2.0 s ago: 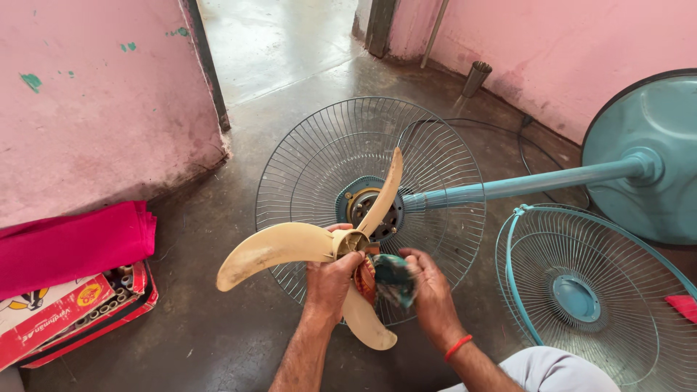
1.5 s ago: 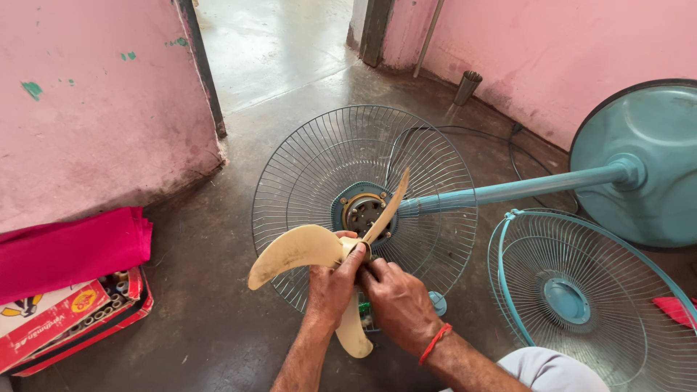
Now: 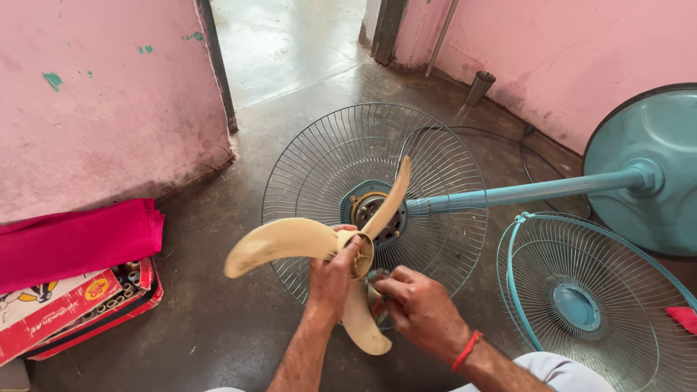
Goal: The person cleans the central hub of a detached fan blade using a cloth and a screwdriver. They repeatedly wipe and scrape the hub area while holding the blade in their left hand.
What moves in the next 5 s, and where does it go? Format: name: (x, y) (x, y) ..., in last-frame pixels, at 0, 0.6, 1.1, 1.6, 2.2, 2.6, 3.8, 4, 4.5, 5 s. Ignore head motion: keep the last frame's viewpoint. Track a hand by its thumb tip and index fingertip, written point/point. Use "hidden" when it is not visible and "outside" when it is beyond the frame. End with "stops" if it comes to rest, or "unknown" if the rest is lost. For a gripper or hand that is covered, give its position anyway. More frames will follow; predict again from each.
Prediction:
dark green patterned cloth with orange trim: (377, 292) (363, 299) (383, 290) (402, 282) (377, 261) (380, 260) (370, 285) (387, 285) (384, 257) (383, 259)
left hand: (358, 238)/(356, 231) (366, 245)/(365, 234) (371, 247)/(369, 236) (340, 231)/(350, 221) (338, 231)/(352, 224) (343, 233)/(354, 224) (354, 240)/(365, 235) (338, 232)/(358, 231) (349, 235)/(363, 235) (347, 234)/(365, 230)
right hand: (387, 297)/(375, 283) (362, 299)/(359, 283) (367, 295)/(377, 282) (415, 265)/(408, 261) (369, 297)/(360, 269) (363, 305)/(347, 275) (369, 281)/(364, 286) (398, 277)/(393, 281) (374, 296)/(366, 279) (376, 279)/(368, 281)

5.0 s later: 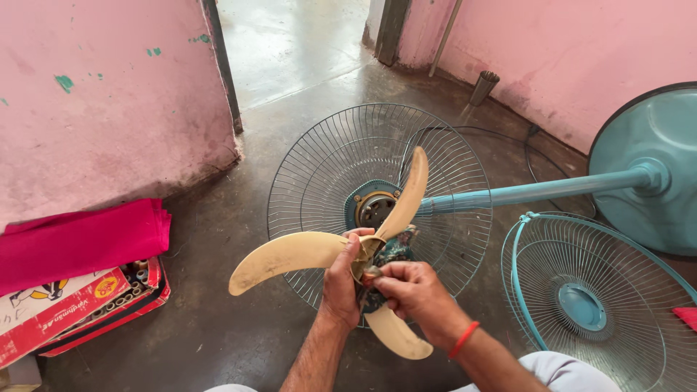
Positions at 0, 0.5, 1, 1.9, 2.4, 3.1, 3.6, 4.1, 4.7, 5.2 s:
beige three-blade fan propeller: (366, 252) (360, 249) (367, 249) (370, 262) (370, 257) (378, 262) (377, 261) (381, 264) (375, 273) (369, 268)
dark green patterned cloth with orange trim: (387, 261) (390, 249) (390, 254) (406, 272) (377, 268) (383, 279) (383, 277) (384, 287) (402, 296) (381, 276)
left hand: (351, 237)/(369, 232) (347, 235)/(371, 230) (356, 239)/(374, 234) (345, 236)/(372, 236) (358, 243)/(376, 245) (367, 248)/(383, 251) (363, 248)/(381, 249) (373, 250)/(386, 254) (358, 246)/(380, 251) (358, 244)/(377, 249)
right hand: (380, 281)/(373, 283) (371, 291)/(361, 272) (365, 274)/(360, 277) (420, 264)/(413, 265) (377, 282)/(368, 266) (392, 282)/(378, 258) (379, 292)/(366, 274) (388, 287)/(382, 271) (409, 268)/(400, 259) (393, 282)/(382, 259)

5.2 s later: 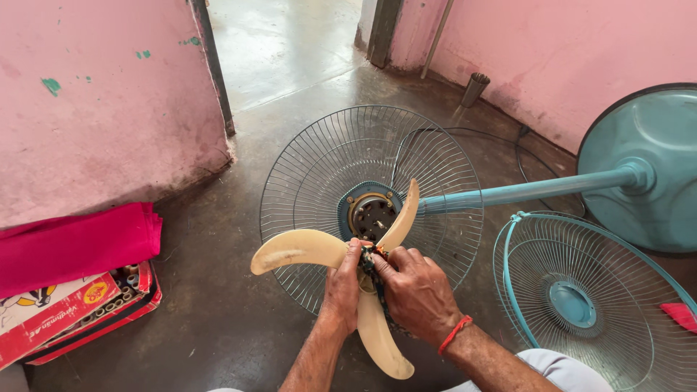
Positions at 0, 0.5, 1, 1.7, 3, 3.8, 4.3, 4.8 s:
beige three-blade fan propeller: (364, 265) (368, 263) (376, 264) (377, 272) (384, 271) (401, 261) stops
dark green patterned cloth with orange trim: (376, 272) (386, 302) (384, 278) (411, 304) (412, 298) (417, 266) stops
left hand: (352, 241)/(371, 245) (360, 243)/(374, 247) (367, 248)/(381, 251) (363, 248)/(383, 249) (368, 246)/(388, 248) (393, 239)/(408, 242) stops
right hand: (387, 278)/(376, 255) (377, 289)/(366, 264) (392, 282)/(381, 263) (402, 264)/(397, 261) (414, 280)/(404, 267) (425, 281)/(414, 264) (424, 277)/(420, 273) (426, 280)/(424, 271)

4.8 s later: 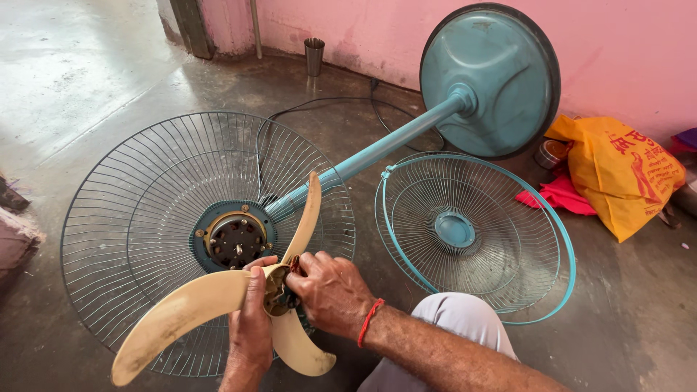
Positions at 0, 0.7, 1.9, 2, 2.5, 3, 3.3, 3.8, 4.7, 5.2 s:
beige three-blade fan propeller: (274, 286) (277, 288) (273, 286) (273, 285) (276, 286) (275, 288) (289, 291) (288, 292) (297, 295) (299, 295)
dark green patterned cloth with orange trim: (290, 283) (297, 291) (290, 290) (283, 285) (288, 284) (324, 285) (316, 276) (296, 281) (305, 281) (307, 280)
left hand: (254, 269)/(275, 260) (260, 271)/(279, 265) (251, 269)/(273, 256) (249, 269)/(272, 256) (256, 269)/(276, 258) (243, 269)/(272, 256) (259, 270)/(287, 260) (262, 272)/(288, 263) (272, 272)/(296, 266) (275, 274)/(299, 268)
right hand: (302, 292)/(298, 283) (312, 293)/(306, 288) (299, 279)/(290, 271) (297, 278)/(292, 269) (301, 294)/(294, 276) (329, 258)/(319, 260) (318, 254)/(315, 248) (310, 282)/(308, 274) (312, 277)/(317, 267) (314, 280)/(321, 270)

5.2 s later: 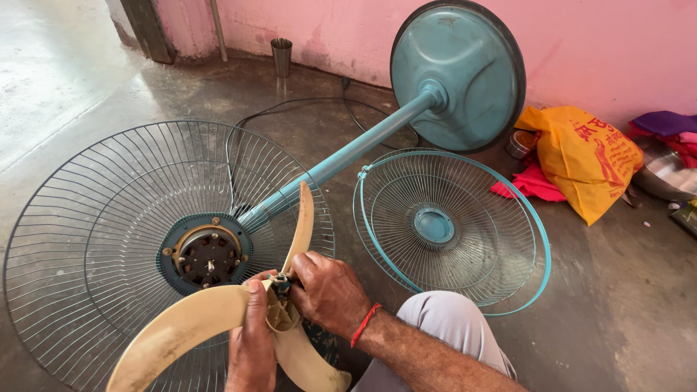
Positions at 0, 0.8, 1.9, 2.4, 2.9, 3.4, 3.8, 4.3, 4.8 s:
dark green patterned cloth with orange trim: (284, 289) (309, 294) (291, 299) (292, 295) (291, 293) (321, 285) (294, 292) (300, 315) (310, 321)
left hand: (251, 284)/(276, 276) (256, 282)/(284, 275) (267, 287)/(288, 280) (266, 287)/(289, 278) (269, 287)/(288, 279) (259, 283)/(284, 275) (257, 284)/(286, 275) (265, 285)/(287, 279) (272, 285)/(285, 279)
right hand: (292, 288)/(299, 276) (305, 275)/(302, 268) (287, 289)/(298, 276) (285, 284)/(300, 275) (285, 284)/(302, 274) (320, 265)/(325, 254) (297, 292)/(297, 278) (308, 304)/(293, 291) (309, 298)/(295, 286)

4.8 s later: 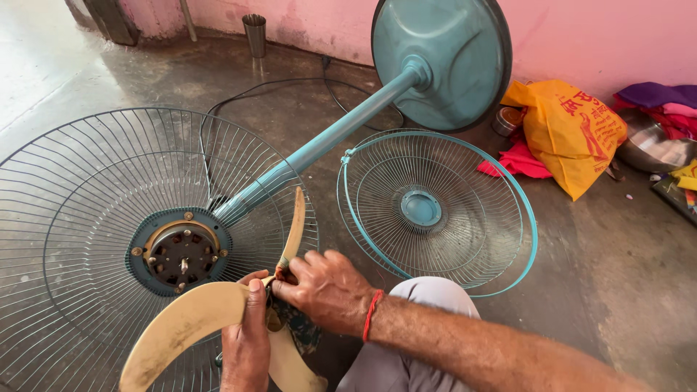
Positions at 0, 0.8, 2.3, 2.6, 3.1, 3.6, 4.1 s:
beige three-blade fan propeller: (270, 302) (263, 300) (260, 298) (253, 296) (252, 296) (250, 297) (241, 309)
dark green patterned cloth with orange trim: (294, 317) (274, 297) (279, 313) (289, 290) (294, 273) (260, 285) (254, 300)
left hand: (253, 282)/(267, 274) (246, 282)/(260, 274) (241, 279)/(254, 269) (216, 279)/(245, 266) (212, 280)/(249, 268) (227, 285)/(246, 270) (229, 292)/(233, 280)
right hand: (292, 293)/(277, 281) (285, 310)/(269, 290) (272, 287)/(272, 278) (299, 260)/(284, 247) (312, 250)/(295, 230) (273, 313)/(257, 291) (252, 334)/(231, 305)

